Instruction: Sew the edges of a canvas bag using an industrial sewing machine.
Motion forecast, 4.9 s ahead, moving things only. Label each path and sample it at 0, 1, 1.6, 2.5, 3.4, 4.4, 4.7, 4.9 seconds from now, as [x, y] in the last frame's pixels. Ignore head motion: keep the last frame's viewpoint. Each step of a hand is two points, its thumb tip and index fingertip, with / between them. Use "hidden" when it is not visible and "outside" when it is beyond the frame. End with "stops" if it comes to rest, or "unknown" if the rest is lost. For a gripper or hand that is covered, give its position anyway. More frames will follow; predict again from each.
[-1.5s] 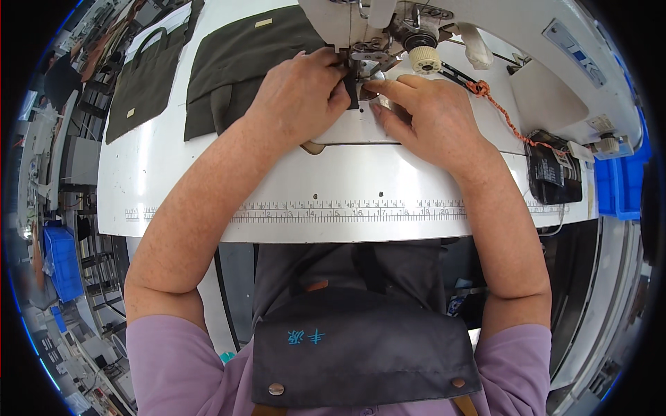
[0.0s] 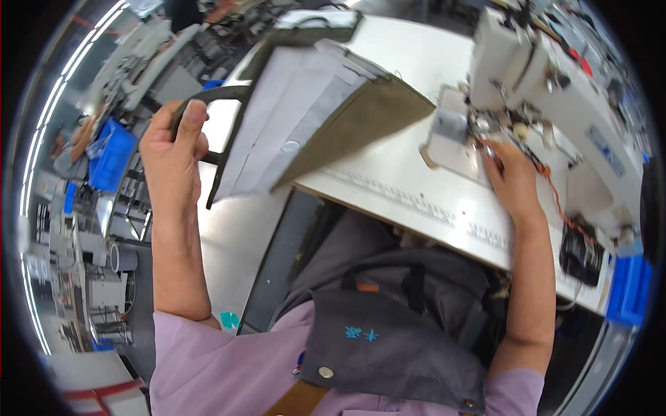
dark olive canvas bag: [312, 120] [166, 234] [229, 233] hidden [271, 243] stops
dark olive canvas bag: [286, 44] [286, 44] [286, 44] [291, 54] [277, 58] [350, 166] [362, 168] [365, 168]
left hand: [199, 101]/[202, 118] [145, 219]/[147, 224] [226, 253]/[218, 243] [335, 69]/[320, 56] [284, 26]/[277, 27] [414, 174]/[414, 137] [430, 176]/[428, 158] [429, 173]/[424, 158]
right hand: [487, 156]/[483, 143] [503, 145]/[497, 131] [509, 150]/[502, 136] [499, 161]/[493, 145] [484, 158]/[476, 148] [478, 160]/[473, 152] stops

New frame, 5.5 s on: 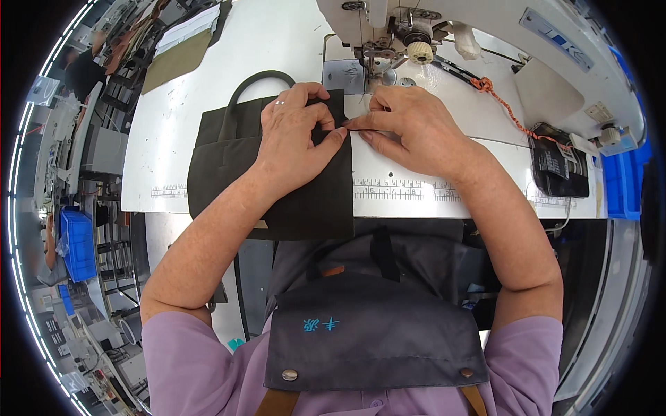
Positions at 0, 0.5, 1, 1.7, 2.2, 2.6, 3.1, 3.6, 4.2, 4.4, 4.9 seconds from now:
dark olive canvas bag: [273, 164] [280, 163] [284, 160] [296, 128] [297, 126] [294, 123] [297, 121] [295, 123] [296, 114] [294, 112] [284, 112]
black thread snips on orange cord: [455, 71] [455, 71] [455, 71] [455, 71] [455, 71] [455, 71] hidden hidden hidden hidden [431, 61]
left hand: [337, 135]/[323, 134] [343, 121]/[332, 119] [348, 142]/[347, 112] [362, 102]/[359, 76] [363, 100]/[361, 75] [362, 99]/[359, 74] [363, 98]/[360, 72] [363, 103]/[361, 77] [359, 93]/[357, 69] [364, 110]/[349, 81] [356, 101]/[339, 100]
right hand: [369, 136]/[360, 126] [374, 134]/[364, 120] [380, 131]/[367, 118] [384, 112]/[380, 89] [385, 112]/[380, 88] [388, 102]/[386, 85] [435, 33]/[415, 49] [407, 57]/[400, 70] [396, 74]/[404, 78] [422, 75]/[429, 68] [445, 69]/[445, 68]

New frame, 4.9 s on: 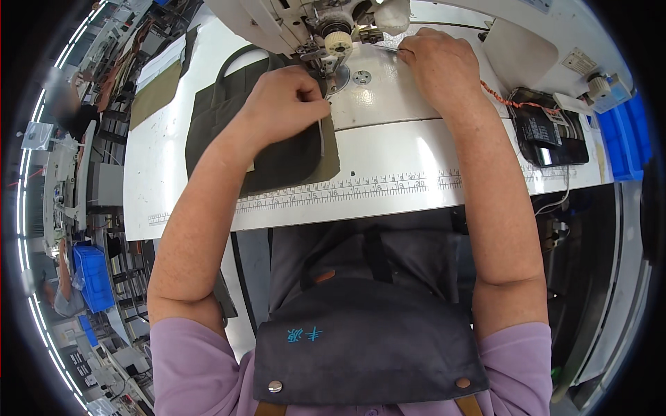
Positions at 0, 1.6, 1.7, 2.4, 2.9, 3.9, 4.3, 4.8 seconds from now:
left hand: [318, 105]/[303, 107] [323, 128]/[321, 100] [324, 131]/[321, 100] [302, 179]/[330, 119] [320, 161]/[323, 122] [296, 132]/[316, 108] [305, 116]/[307, 94] [313, 122]/[322, 100]
right hand: [408, 54]/[409, 53] [361, 99]/[355, 94] stops

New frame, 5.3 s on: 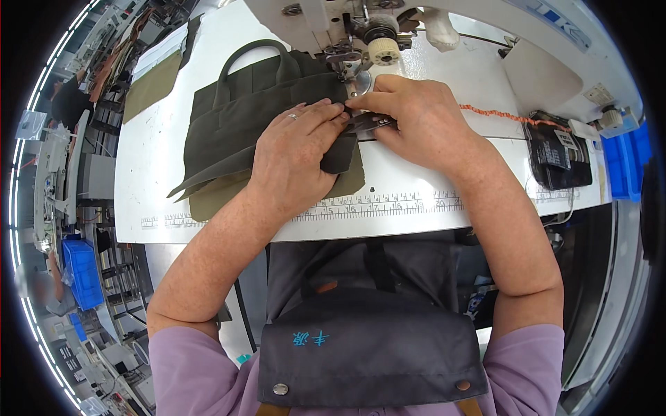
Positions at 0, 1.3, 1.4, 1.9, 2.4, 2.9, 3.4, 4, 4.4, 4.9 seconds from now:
dark olive canvas bag: [271, 130] [265, 108] [262, 109] [258, 112] [255, 114] [260, 115] [264, 114] [267, 113] [260, 113] [257, 111]
black thread snips on orange cord: [370, 123] [382, 124] [382, 139] [368, 172] [369, 175] [375, 172] [387, 172] [392, 157] [366, 163] [383, 162]
left hand: [325, 145]/[341, 117] [325, 143]/[342, 112] [323, 140]/[336, 113] [323, 120]/[327, 107] [328, 129]/[339, 113] [335, 152]/[348, 141] [337, 157]/[339, 152] [337, 157]/[342, 147] [333, 153]/[342, 133] [309, 161]/[347, 148]
right hand: [376, 122]/[362, 106] [392, 122]/[368, 108] [390, 133]/[366, 121] [375, 151]/[359, 140] [374, 151]/[363, 143] [380, 154]/[369, 146] [388, 158]/[368, 150] [388, 148]/[370, 135] [370, 143]/[361, 137] [383, 150]/[361, 143]

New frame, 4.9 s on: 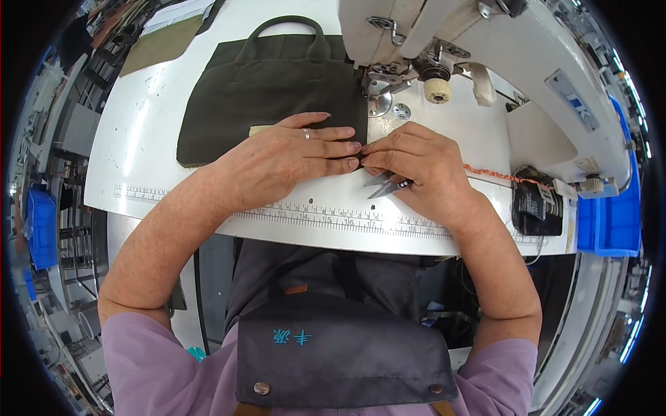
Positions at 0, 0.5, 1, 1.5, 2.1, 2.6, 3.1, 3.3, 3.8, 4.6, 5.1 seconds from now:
dark olive canvas bag: [274, 101] [273, 74] [273, 68] [255, 135] [256, 135] [259, 145] [261, 147] [262, 148] [266, 152] [258, 153] [265, 153]
black thread snips on orange cord: [389, 184] [386, 130] [395, 134] [396, 135] [392, 134] [395, 135] [402, 135] [413, 113] [439, 115] stops
left hand: [311, 165]/[353, 161] [319, 110]/[359, 110] [319, 95]/[356, 93] [328, 135]/[341, 102] [326, 149]/[360, 107] [334, 140]/[361, 99] [333, 133]/[336, 107] [328, 124]/[326, 107] [316, 116]/[330, 107] [328, 117]/[326, 114] [329, 112]/[346, 105]
right hand: [386, 171]/[370, 161] [388, 141]/[376, 112] [399, 141]/[383, 111] [393, 140]/[378, 103] [388, 139]/[374, 105] [392, 139]/[380, 107] [387, 140]/[391, 113] [402, 120]/[416, 104] [360, 157]/[360, 137] [292, 219]/[315, 154] [295, 235]/[305, 179]

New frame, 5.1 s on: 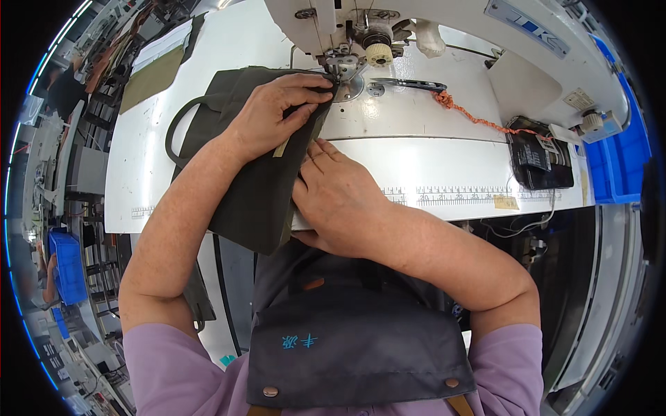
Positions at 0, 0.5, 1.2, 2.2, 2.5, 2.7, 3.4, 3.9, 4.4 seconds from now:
dark olive canvas bag: [257, 156] [262, 172] [273, 170] [278, 174] stops
left hand: [309, 108]/[324, 97] [331, 127]/[335, 97] [344, 117]/[340, 91] [320, 222]/[334, 200] [317, 206]/[316, 199] [317, 217]/[321, 199] [326, 247]/[344, 222] [334, 246]/[346, 224] [333, 245]/[346, 225]
right hand: [299, 228]/[298, 172] [318, 244]/[307, 225] [353, 229]/[344, 211] [361, 257]/[352, 239] [353, 258]/[357, 236] [335, 249]/[329, 248] [331, 249]/[333, 264] [333, 256]/[341, 267] [346, 267]/[354, 271]

